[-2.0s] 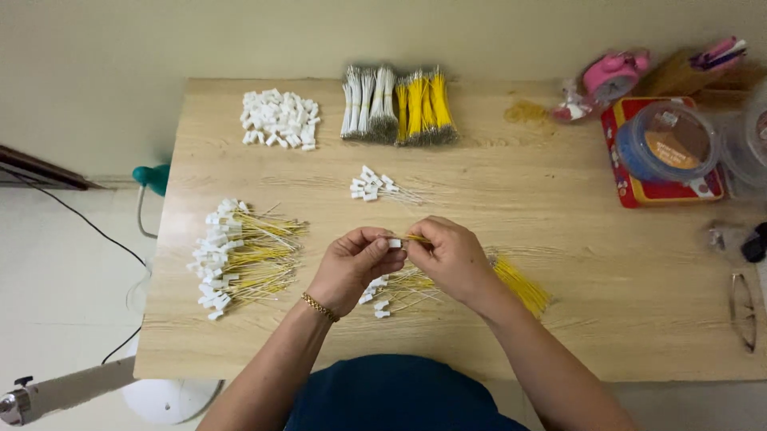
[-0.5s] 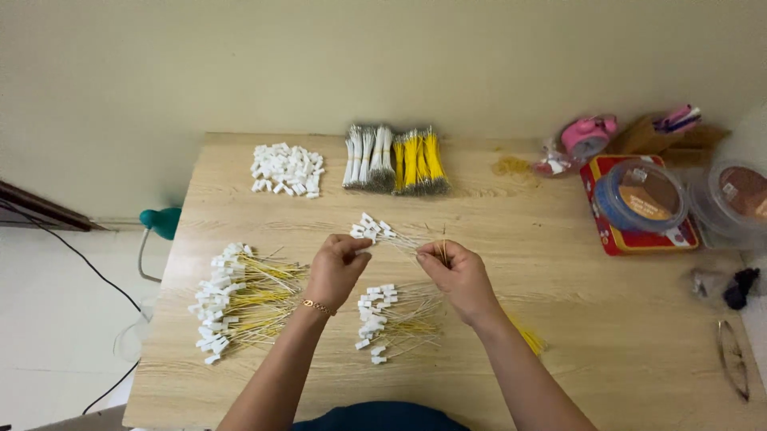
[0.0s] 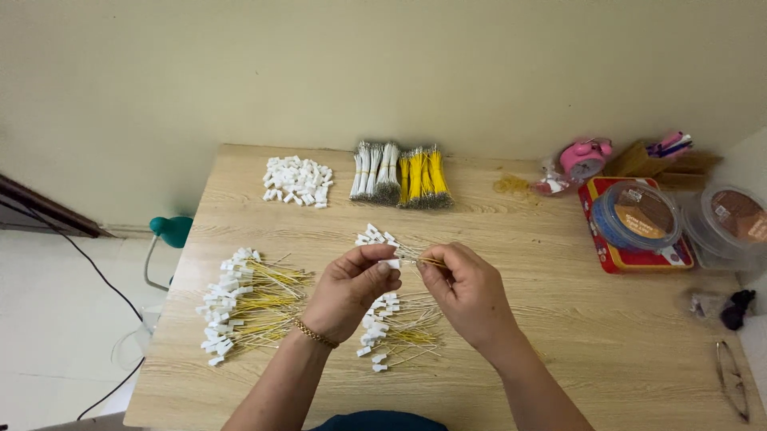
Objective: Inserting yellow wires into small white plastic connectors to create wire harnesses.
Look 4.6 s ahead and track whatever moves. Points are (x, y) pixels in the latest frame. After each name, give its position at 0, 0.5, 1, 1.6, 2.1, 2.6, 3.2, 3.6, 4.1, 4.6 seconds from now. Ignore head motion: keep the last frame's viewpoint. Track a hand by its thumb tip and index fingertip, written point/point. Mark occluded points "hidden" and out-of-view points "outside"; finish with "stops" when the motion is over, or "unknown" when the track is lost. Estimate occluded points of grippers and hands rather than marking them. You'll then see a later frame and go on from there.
few yellow wires: (431, 261) (422, 265) (422, 268) hidden hidden (446, 246) (439, 262) (430, 266) (429, 264) (418, 255)
white connector with wire: (391, 263) (403, 268) (406, 274) (377, 272) hidden hidden hidden hidden hidden hidden
white connector with wire: hidden hidden hidden hidden hidden (384, 250) (393, 261) (395, 262) (399, 265) (397, 254)
left hand: (386, 267)/(391, 251) (389, 267)/(397, 258) (397, 274)/(402, 268) (377, 277)/(379, 270) (392, 283)/(388, 281) (389, 258)/(393, 246) (384, 259)/(390, 250) (382, 256)/(393, 250) (387, 257)/(397, 253) (387, 249)/(395, 245)
right hand: (424, 266)/(419, 264) (422, 269)/(414, 267) (420, 272)/(421, 277) (397, 314)/(393, 317) (426, 274)/(419, 260) (432, 248)/(429, 245) (419, 266)/(419, 255) (417, 271)/(417, 266) (418, 271)/(413, 264) (407, 254)/(409, 258)

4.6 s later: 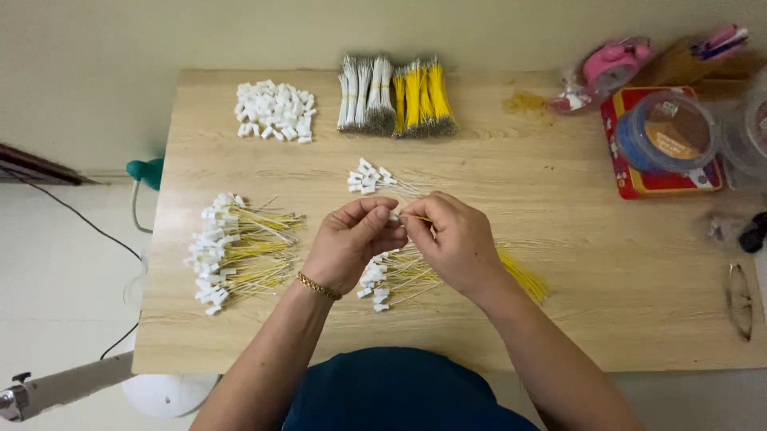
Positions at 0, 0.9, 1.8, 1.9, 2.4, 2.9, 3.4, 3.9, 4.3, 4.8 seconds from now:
small bunch of yellow wires: hidden hidden hidden hidden hidden hidden hidden hidden (515, 267) (530, 243)
few yellow wires: (418, 218) hidden (435, 240) (438, 242) (418, 237) (418, 231) (429, 232) hidden hidden hidden
white connector with wire: (394, 217) (375, 234) hidden hidden hidden hidden hidden hidden hidden hidden
white connector with wire: hidden hidden (387, 229) (388, 231) (389, 233) (393, 230) (402, 231) (391, 296) (373, 271) hidden
left hand: (382, 210)/(391, 203) (370, 238)/(375, 230) (383, 238)/(387, 214) (382, 239)/(387, 217) (379, 237)/(390, 214) (381, 235)/(391, 213) (395, 236)/(401, 222) (389, 303)/(394, 292) (372, 280)/(370, 269) (402, 260)/(396, 242)
right hand: (406, 218)/(408, 222) (414, 257)/(405, 248) (416, 244)/(409, 234) (421, 243)/(414, 235) (428, 240)/(421, 240) (425, 236)/(416, 232) (421, 237)/(421, 236) (495, 272)/(507, 257) (513, 274)/(518, 270) (532, 249)/(528, 240)

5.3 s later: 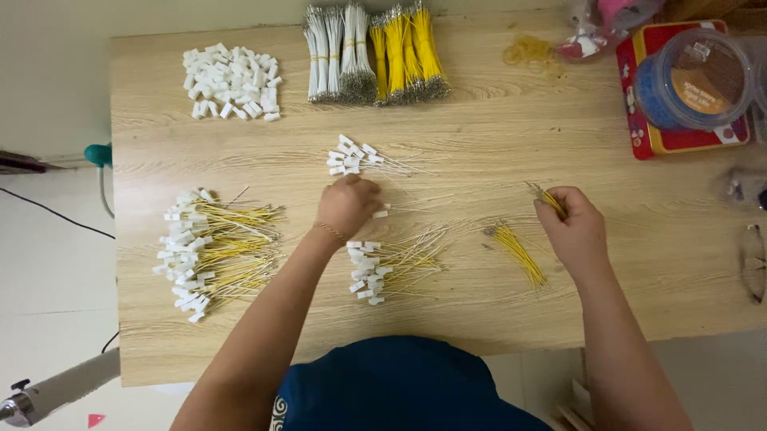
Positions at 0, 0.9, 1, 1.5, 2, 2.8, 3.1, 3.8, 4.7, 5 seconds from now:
small bunch of yellow wires: (552, 202) (498, 221) (489, 215) (425, 242) (414, 274) (415, 278) (399, 271) (454, 198) (504, 193) (489, 195)
white connector with wire: hidden hidden (347, 210) (325, 243) (337, 276) (367, 279) (368, 267) (356, 252) hidden hidden
left hand: (380, 205)/(378, 191) (357, 219)/(354, 208) (358, 217)/(354, 203) (321, 247)/(322, 223) (314, 275)/(326, 250) (347, 277)/(354, 257) (356, 258)/(361, 245) (365, 264)/(364, 255) (377, 260)/(377, 245) (381, 236)/(375, 226)
right hand: (539, 207)/(544, 199) (471, 221)/(477, 222) (461, 221)/(465, 218) (398, 248)/(396, 243) (382, 291)/(380, 286) (395, 295)/(388, 281) (387, 282)/(388, 278) (443, 198)/(434, 199) (490, 187)/(492, 188) (474, 192)/(475, 193)

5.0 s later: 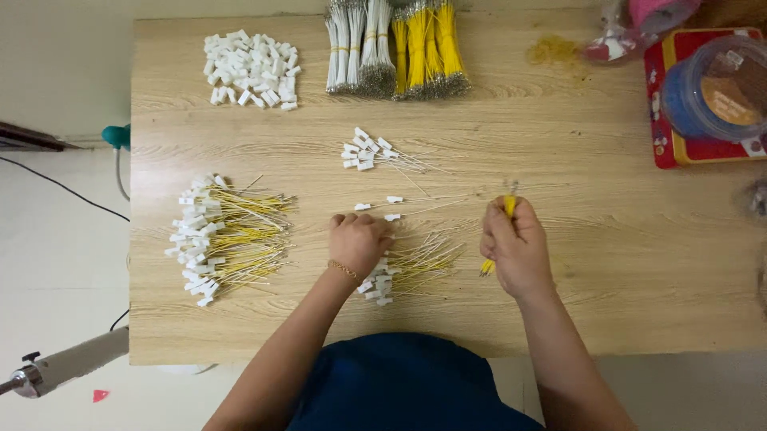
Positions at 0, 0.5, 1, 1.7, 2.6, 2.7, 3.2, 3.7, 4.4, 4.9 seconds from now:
small bunch of yellow wires: (508, 211) (468, 240) (464, 310) (475, 325) (437, 303) (436, 300) (459, 240) (424, 251) (420, 268) (456, 255)
small pile of wire harnesses: (398, 271) (398, 271) (398, 271) (398, 271) (398, 271) (398, 271) (398, 271) (398, 272) (399, 286) (403, 289)
white connector with wire: (386, 239) (365, 241) (390, 290) (402, 320) (401, 300) (404, 297) (389, 261) hidden hidden hidden
left hand: (391, 239)/(384, 229) (385, 239)/(387, 230) (392, 295)/(391, 270) (393, 309)/(394, 283) (398, 289)/(399, 272) (397, 286)/(396, 270) (388, 266)/(385, 253) (388, 270)/(383, 248) (370, 265)/(369, 251) (398, 224)/(398, 212)
right hand: (492, 206)/(493, 207) (435, 246)/(436, 241) (442, 319)/(439, 299) (448, 335)/(444, 321) (438, 314)/(429, 298) (439, 311)/(430, 294) (454, 240)/(445, 238) (419, 267)/(418, 238) (426, 279)/(424, 265) (447, 263)/(449, 261)

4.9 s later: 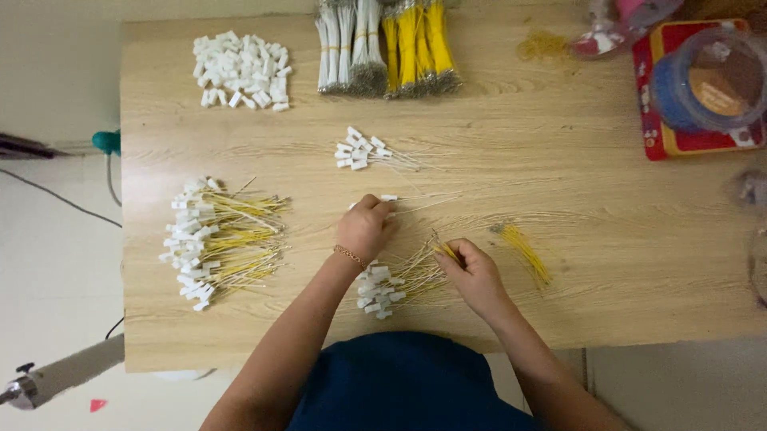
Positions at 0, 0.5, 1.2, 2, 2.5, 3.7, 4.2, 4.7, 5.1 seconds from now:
small bunch of yellow wires: (448, 251) (452, 242) (457, 314) (469, 316) (454, 311) (439, 212) (436, 238) (462, 297) (462, 311)
white connector with wire: (388, 215) (387, 221) (394, 265) (401, 271) (406, 277) (365, 249) (365, 249) hidden hidden
white connector with wire: (354, 206) hidden hidden hidden hidden (357, 210) (365, 224) (390, 252) (397, 264)
left hand: (392, 223)/(391, 211) (400, 232)/(401, 220) (387, 304)/(401, 287) (384, 298)/(397, 289) (389, 296)/(399, 288) (359, 219)/(357, 203) (380, 240)/(375, 230) (390, 291)/(391, 261) (396, 296)/(398, 264)
right hand: (440, 259)/(441, 258) (431, 252)/(432, 242) (430, 319)/(425, 312) (434, 329)/(438, 319) (435, 333)/(432, 319) (440, 217)/(435, 216) (416, 252)/(414, 246) (441, 310)/(434, 301) (452, 321)/(443, 314)

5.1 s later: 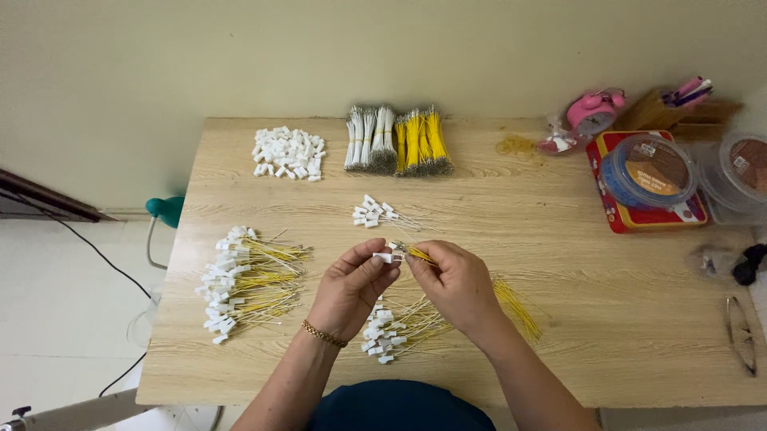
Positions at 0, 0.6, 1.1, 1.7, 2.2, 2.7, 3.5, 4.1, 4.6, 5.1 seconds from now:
small bunch of yellow wires: (421, 255) (421, 253) (420, 259) (414, 255) (398, 252) (436, 223) (411, 230) (419, 246) (424, 246) (415, 246)
white connector with wire: (383, 257) (386, 256) (384, 257) (387, 260) (382, 265) (368, 279) hidden hidden hidden hidden
left hand: (379, 260)/(382, 241) (379, 258)/(384, 241) (377, 259)/(382, 243) (384, 260)/(385, 247) (383, 257)/(381, 251) (388, 241)/(389, 225) (378, 235)/(382, 230) (383, 251)/(387, 251) (377, 242)/(384, 241) (379, 242)/(386, 241)
right hand: (414, 260)/(409, 260) (412, 259)/(407, 260) (410, 266)/(408, 264) (407, 260)/(410, 267) (404, 263)/(401, 263) (435, 226)/(431, 225) (394, 238)/(395, 236) (401, 254)/(398, 253) stops

